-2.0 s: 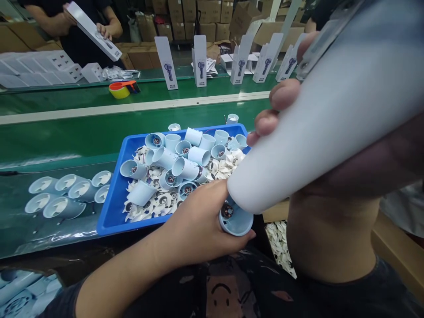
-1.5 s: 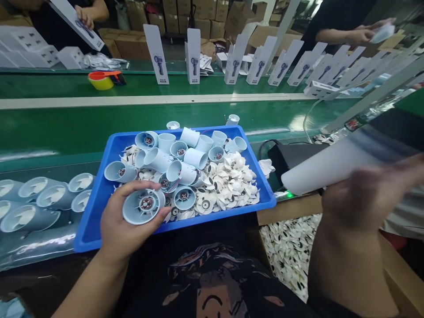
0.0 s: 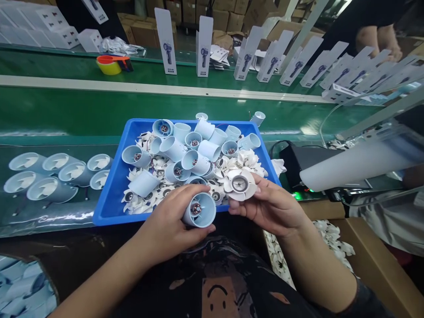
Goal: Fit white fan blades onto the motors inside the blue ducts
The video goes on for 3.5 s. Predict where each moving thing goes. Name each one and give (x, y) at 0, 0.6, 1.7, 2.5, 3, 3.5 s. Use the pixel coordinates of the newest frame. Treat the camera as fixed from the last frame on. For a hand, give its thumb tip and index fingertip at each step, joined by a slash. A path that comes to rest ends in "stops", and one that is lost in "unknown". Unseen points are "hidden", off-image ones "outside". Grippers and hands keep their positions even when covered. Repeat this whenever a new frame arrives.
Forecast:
light blue duct with motor: (199, 210) (189, 201) (189, 203) (190, 203) (189, 204) (200, 222)
white fan blade: (240, 185) (339, 169) hidden hidden hidden hidden
left hand: (208, 222)/(209, 190) (199, 211)/(198, 184) (199, 215)/(198, 186) (200, 215)/(198, 185) (201, 216)/(199, 188) (216, 221)/(210, 202)
right hand: (258, 193)/(239, 180) (334, 177)/(311, 162) (247, 190)/(246, 184) (256, 187)/(246, 180) (246, 193)/(241, 184) (203, 218)/(202, 218)

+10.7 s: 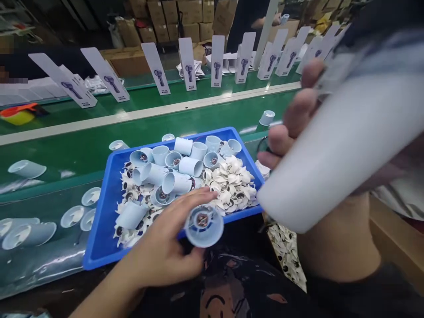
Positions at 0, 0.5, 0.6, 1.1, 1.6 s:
white tube-shaped dispenser tool: hidden (323, 148) (321, 149) (344, 159) (337, 143)
light blue duct with motor: (204, 225) (237, 233) (238, 233) (194, 232) (173, 241)
left hand: (194, 240)/(209, 200) (264, 247)/(247, 221) (264, 248)/(247, 221) (215, 244)/(205, 201) (195, 248)/(184, 215)

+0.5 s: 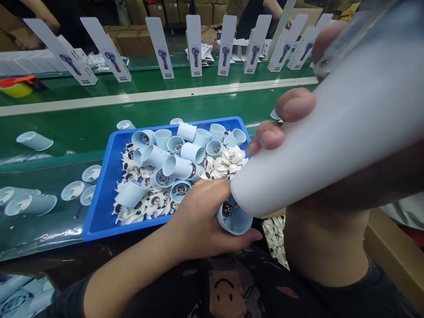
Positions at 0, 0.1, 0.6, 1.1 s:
white tube-shaped dispenser tool: (341, 128) (339, 129) (359, 146) (352, 133)
light blue duct with motor: (235, 216) (235, 217) (191, 213) (170, 220)
left hand: (260, 232)/(246, 206) (260, 232)/(246, 206) (211, 226)/(205, 186) (191, 228)/(182, 197)

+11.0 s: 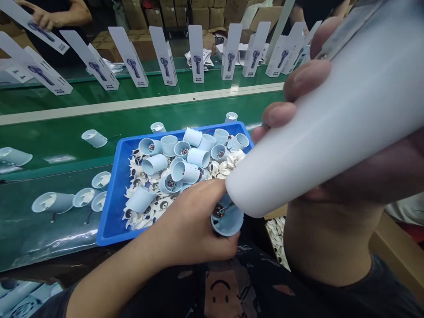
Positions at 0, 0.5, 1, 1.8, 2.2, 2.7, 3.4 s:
white tube-shaped dispenser tool: hidden hidden (362, 140) (342, 123) stops
light blue duct with motor: (227, 218) (243, 223) (210, 212) (188, 213) (179, 222) (175, 222) (170, 223)
left hand: (227, 226)/(239, 204) (243, 234)/(246, 224) (215, 224)/(219, 189) (194, 228)/(194, 192) (185, 236)/(187, 199) (178, 241)/(179, 201) (183, 234)/(176, 204)

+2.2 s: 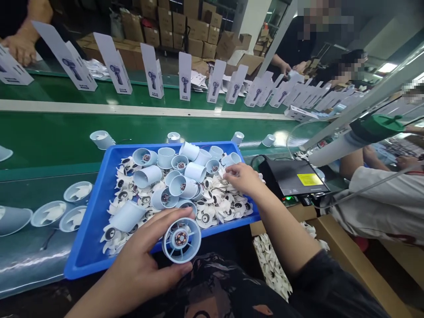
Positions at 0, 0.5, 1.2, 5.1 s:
light blue duct with motor: (182, 240) (177, 241) (170, 243) hidden
light blue duct with motor: (127, 217) (127, 217) (127, 217) (190, 219)
left hand: (188, 256)/(191, 215) (179, 263)/(182, 217) (183, 255)/(178, 221) (214, 225)/(203, 202)

